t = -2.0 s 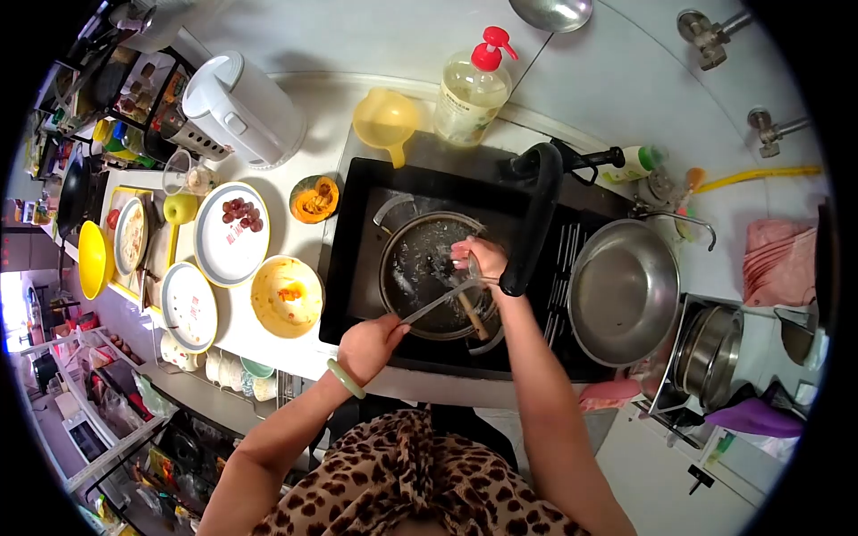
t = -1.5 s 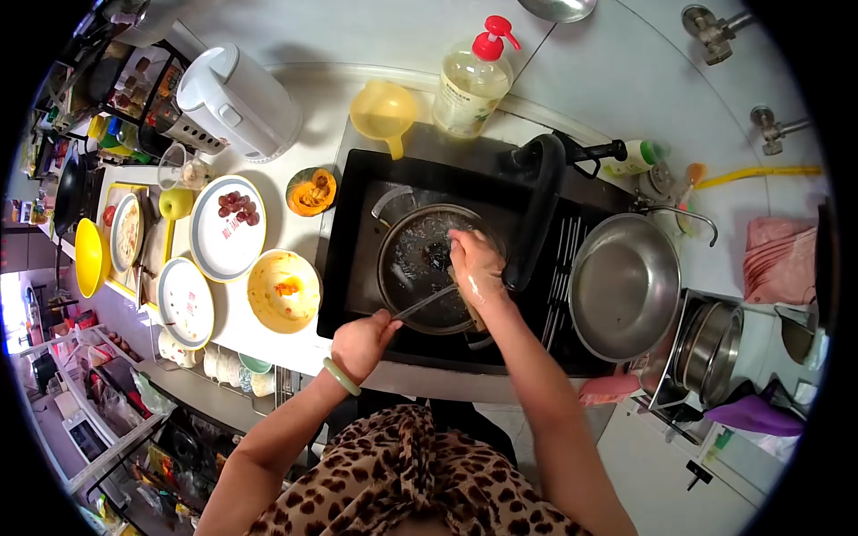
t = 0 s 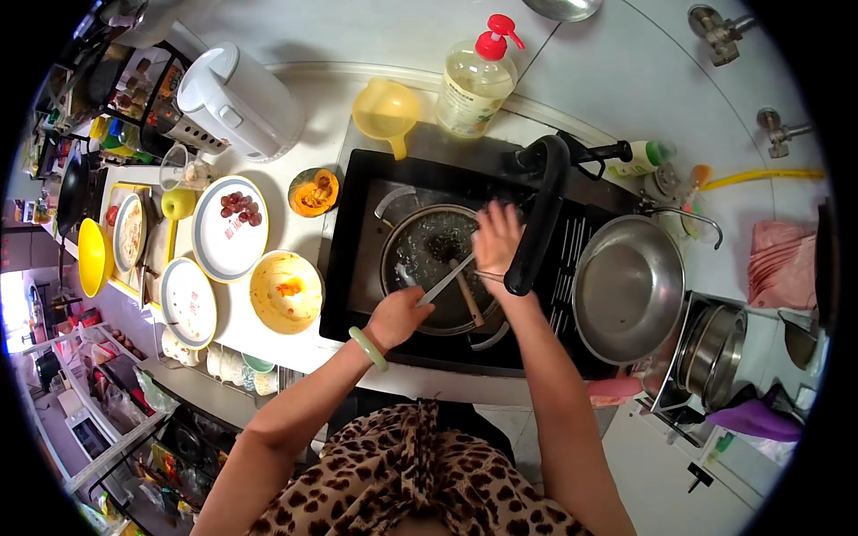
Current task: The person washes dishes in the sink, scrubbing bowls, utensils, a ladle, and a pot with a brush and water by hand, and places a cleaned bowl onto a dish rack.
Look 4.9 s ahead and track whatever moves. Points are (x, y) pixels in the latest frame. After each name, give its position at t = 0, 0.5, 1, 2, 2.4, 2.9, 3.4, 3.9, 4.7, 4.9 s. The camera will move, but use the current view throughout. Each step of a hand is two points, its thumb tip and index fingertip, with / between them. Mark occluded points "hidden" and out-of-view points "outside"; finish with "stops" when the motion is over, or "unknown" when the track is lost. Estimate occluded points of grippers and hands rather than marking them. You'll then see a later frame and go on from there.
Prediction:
small steel ladle: (449, 277) (449, 284) (445, 290) (434, 295) (439, 287) (494, 257) (445, 295) (416, 300) (410, 337) (445, 354)
left hand: (431, 309)/(418, 308) (414, 317)/(404, 314) (390, 324)/(390, 311) (408, 346)/(419, 348) (403, 342)/(414, 344) (473, 283)/(480, 288) (400, 341)/(412, 343) (377, 358)/(384, 329) (343, 348)/(367, 331) (354, 343)/(377, 322)
right hand: (479, 235)/(483, 215) (472, 237)/(471, 236) (490, 236)/(479, 242) (460, 266)/(459, 259) (467, 266)/(466, 252) (563, 244)/(564, 225) (595, 190)/(616, 158) (555, 233)/(571, 195) (416, 356)/(413, 341) (449, 377)/(445, 358)

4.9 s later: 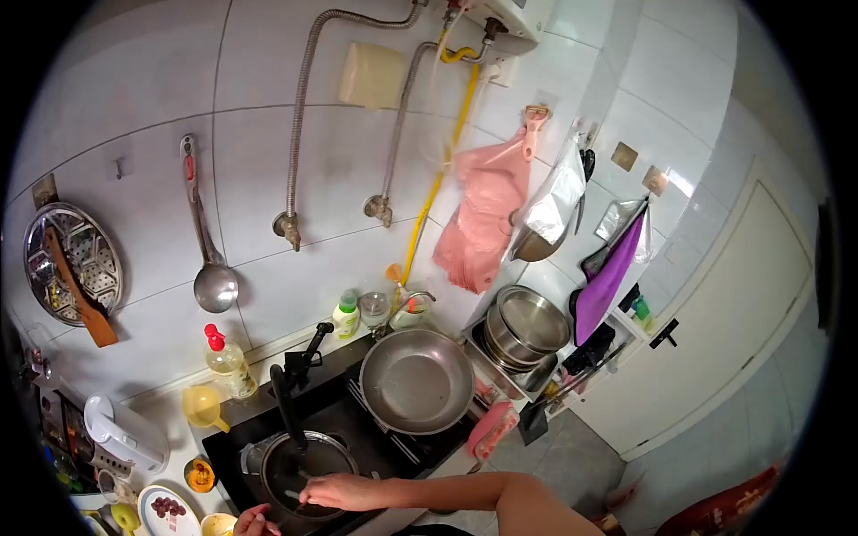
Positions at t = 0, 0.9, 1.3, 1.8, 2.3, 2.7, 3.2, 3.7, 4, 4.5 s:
small steel ladle: (303, 496) (133, 294) (134, 282) (126, 340) (126, 340) hidden hidden hidden hidden hidden
wooden-handled dish brush: (315, 479) (315, 479) (315, 479) (315, 479) (315, 479) (315, 479) (295, 468) (306, 462) (318, 469) (311, 481)
small white-handled spoon: (295, 494) (295, 494) (295, 494) (295, 494) (295, 494) (296, 501) (302, 496) (308, 491) stops
left hand: (259, 516)/(266, 505) outside outside outside outside (297, 524)/(305, 518) (306, 499)/(304, 493) (321, 502)/(322, 506) (304, 483)/(310, 481) (286, 482)/(294, 479)
right hand: (314, 504)/(305, 497) (135, 271)/(136, 287) (139, 271)/(139, 281) (177, 316)/(174, 303) (332, 450)/(326, 451) (300, 502)/(297, 497) (311, 479)/(303, 470) (328, 474)/(322, 460) (341, 480)/(338, 473) (331, 490)/(320, 476)

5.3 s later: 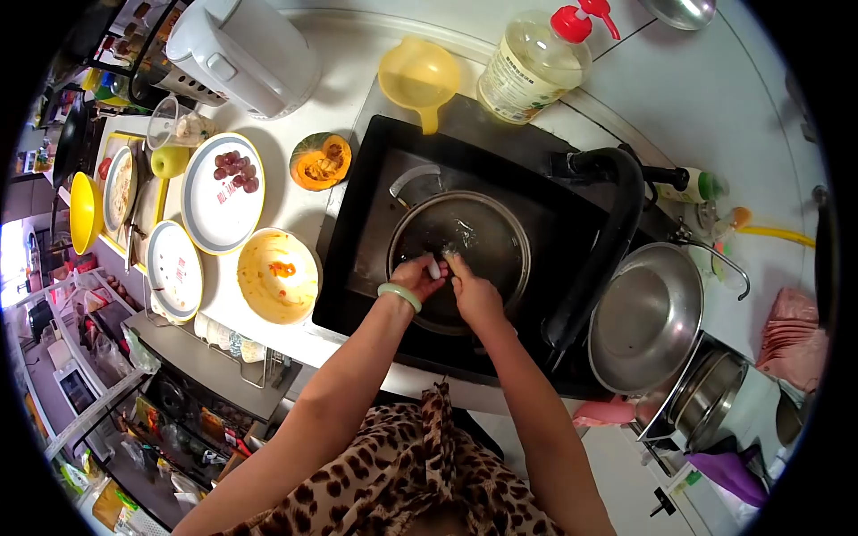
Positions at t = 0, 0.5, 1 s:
wooden-handled dish brush: (452, 259) (460, 255) (486, 255)
left hand: (430, 249)/(433, 252) (433, 259)/(436, 261) (441, 268)/(444, 272)
right hand: (454, 281)/(457, 254) (468, 282)/(473, 258) (488, 283)/(491, 263)

